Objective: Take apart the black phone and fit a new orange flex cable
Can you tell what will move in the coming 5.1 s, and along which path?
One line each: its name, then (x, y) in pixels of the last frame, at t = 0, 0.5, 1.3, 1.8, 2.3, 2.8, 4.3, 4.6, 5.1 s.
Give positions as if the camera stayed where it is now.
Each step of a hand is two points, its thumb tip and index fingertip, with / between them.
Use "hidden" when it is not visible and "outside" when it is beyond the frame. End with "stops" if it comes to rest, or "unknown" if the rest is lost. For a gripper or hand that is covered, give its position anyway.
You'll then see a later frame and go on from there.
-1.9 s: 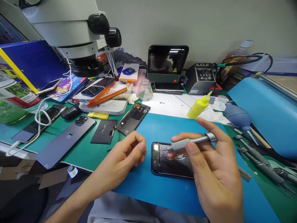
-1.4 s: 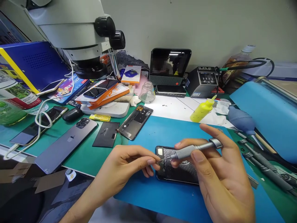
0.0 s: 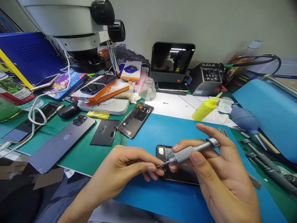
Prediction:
silver precision screwdriver: (191, 151) (198, 150) (178, 167) (184, 159) (193, 150) (212, 153) (196, 154) (194, 152) (193, 151)
left hand: (158, 163)/(167, 165) (155, 157)/(164, 154) (147, 158)/(153, 162) (153, 165)/(153, 164) (148, 158)/(153, 162) (161, 162)/(154, 173) (159, 169)/(171, 165) stops
right hand: (195, 149)/(196, 128) (203, 144)/(205, 124) (167, 174)/(168, 155) (176, 157)/(184, 133) (185, 151)/(205, 127) (209, 149)/(226, 126) (197, 151)/(207, 126) (197, 150)/(203, 126) (197, 146)/(203, 125)

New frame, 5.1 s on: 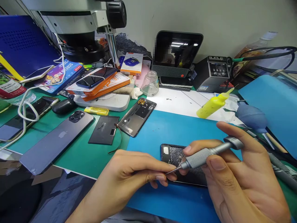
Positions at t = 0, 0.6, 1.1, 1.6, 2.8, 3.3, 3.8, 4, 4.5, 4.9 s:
silver precision screwdriver: (208, 154) (219, 166) (231, 150) (245, 153) (228, 152) (217, 164) (211, 160) (208, 157) stops
left hand: (166, 172)/(183, 170) (154, 150)/(168, 151) (168, 162)/(173, 166) (167, 156)/(170, 162) (172, 170)/(175, 170) (165, 168)/(175, 168) (165, 165)/(173, 168) (159, 171)/(171, 170) (154, 178)/(169, 173) (154, 178)/(169, 173)
right hand: (214, 149)/(219, 124) (204, 157)/(218, 141) (215, 147)/(250, 130) (234, 150)/(268, 132) (211, 152)/(242, 126) (196, 163)/(206, 143) (193, 164)/(209, 139) (193, 156)/(204, 135) (190, 159)/(204, 135) (193, 155)/(202, 133)

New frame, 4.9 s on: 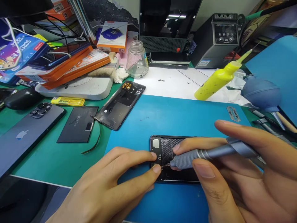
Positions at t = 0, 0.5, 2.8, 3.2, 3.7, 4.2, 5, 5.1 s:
silver precision screwdriver: (211, 154) hidden (184, 176) (187, 185) hidden (188, 187) (190, 179) (190, 183)
opened black phone body: (183, 164) (182, 164) (183, 157) (178, 168) stops
left hand: (141, 177)/(160, 169) (140, 179)/(160, 170) (146, 179)/(157, 172) (130, 162)/(141, 155) (146, 114)/(145, 125) (122, 122)/(119, 158) (147, 154)/(145, 178) (141, 150)/(129, 184)

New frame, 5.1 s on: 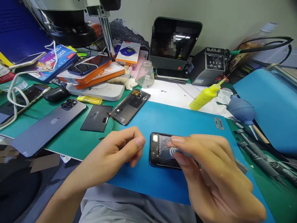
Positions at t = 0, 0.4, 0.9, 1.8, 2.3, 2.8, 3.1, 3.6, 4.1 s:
silver precision screwdriver: (174, 152) (193, 153) (206, 158) (211, 157) (179, 156) (171, 161) (162, 159) hidden hidden
opened black phone body: (166, 152) (166, 152) (166, 152) (166, 152) (166, 152) (172, 148) (171, 150) (175, 149) (175, 149)
left hand: (146, 136)/(136, 159) (154, 149)/(146, 160) (156, 163)/(163, 165) (157, 160)/(165, 154) (148, 142)/(155, 146) (150, 143)/(158, 147) (150, 143)/(157, 147) (152, 147)/(158, 151) unknown
right hand: (180, 150)/(174, 137) (174, 151)/(200, 127) (181, 150)/(224, 133) (184, 151)/(235, 119) (166, 157)/(177, 132) (167, 161)/(167, 147) (139, 176)/(151, 144) (170, 166)/(161, 157) (179, 181)/(163, 166)

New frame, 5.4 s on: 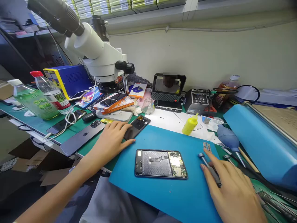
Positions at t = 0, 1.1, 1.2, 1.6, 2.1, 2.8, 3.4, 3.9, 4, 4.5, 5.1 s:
silver precision screwdriver: (210, 169) (216, 175) (215, 172) (210, 170) (204, 167) stops
black phone back cover: (136, 127) (148, 149) (146, 161) (159, 166) (161, 154) (165, 156) (166, 149) (164, 156) (164, 153) (161, 153) (163, 168)
left hand: (134, 139)/(132, 129) (126, 134)/(129, 160) (133, 138)/(127, 163) (149, 140)/(152, 155) (144, 150)/(141, 159) (148, 140)/(161, 145) (142, 138)/(160, 142) (141, 143)/(158, 148) (137, 143)/(157, 147) (140, 143)/(156, 149) (144, 155)/(161, 160)
right hand: (206, 166)/(205, 149) (210, 170)/(210, 154) (209, 175)/(208, 157) (186, 180)/(177, 164) (195, 159)/(185, 151) (200, 198)/(187, 192) (201, 182)/(195, 172) (192, 189)/(181, 178) (194, 191)/(183, 177) (199, 179)/(190, 171) (195, 174)/(186, 166)

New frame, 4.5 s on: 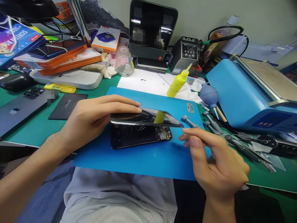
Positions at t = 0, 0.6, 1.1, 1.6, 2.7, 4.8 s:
opened black phone body: (141, 134) (141, 134) (144, 133) (146, 149) (142, 150) (142, 150)
black phone back cover: (147, 118) (150, 135) (216, 99) (242, 97) (215, 101) (198, 104)
left hand: (116, 109)/(140, 113) (122, 124)/(148, 125) (129, 141)/(135, 102) (143, 130)/(141, 119) (144, 115)/(150, 110) (157, 106)/(151, 117)
right hand: (189, 138)/(182, 132) (186, 133)/(178, 127) (213, 127)/(206, 129) (216, 124)/(206, 132) (202, 124)/(195, 135) (179, 139)/(177, 115)

